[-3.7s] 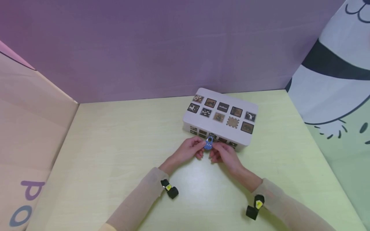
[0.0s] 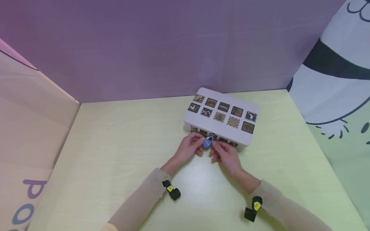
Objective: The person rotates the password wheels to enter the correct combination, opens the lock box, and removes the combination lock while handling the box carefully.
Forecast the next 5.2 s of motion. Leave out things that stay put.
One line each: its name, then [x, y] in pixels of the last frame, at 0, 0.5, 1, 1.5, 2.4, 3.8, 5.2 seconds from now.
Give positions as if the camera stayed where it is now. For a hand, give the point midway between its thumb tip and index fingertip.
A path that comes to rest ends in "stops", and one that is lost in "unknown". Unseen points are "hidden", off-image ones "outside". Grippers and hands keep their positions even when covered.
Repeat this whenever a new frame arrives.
small blue combination padlock: [208, 142] [206, 139] [207, 140] [207, 140] [207, 141] [206, 143] [200, 147]
left hand: [205, 139] [207, 140] [208, 142] [208, 141] [209, 141] [205, 140] [198, 145]
right hand: [213, 144] [212, 143] [213, 143] [213, 143] [213, 143] [211, 144] [204, 145]

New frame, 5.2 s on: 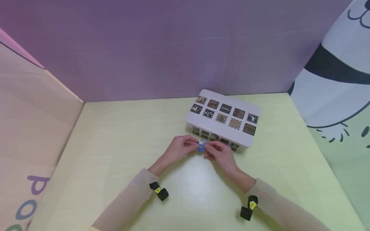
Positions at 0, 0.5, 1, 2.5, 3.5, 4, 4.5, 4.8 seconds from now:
small blue combination padlock: [201, 148] [196, 148] [191, 149] [185, 151] stops
left hand: [200, 145] [194, 146] [189, 149] [184, 150] [185, 150] [184, 150] [183, 149] [182, 148]
right hand: [206, 145] [200, 146] [195, 148] [188, 148] stops

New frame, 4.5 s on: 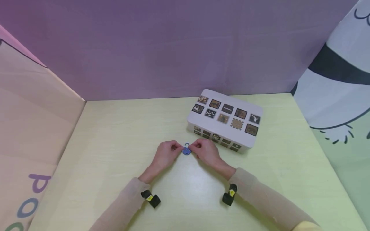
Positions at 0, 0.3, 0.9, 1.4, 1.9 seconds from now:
left hand: [184, 148] [183, 148] [178, 143] [174, 139] [165, 135]
right hand: [190, 147] [190, 147] [191, 148] [195, 152] [206, 151]

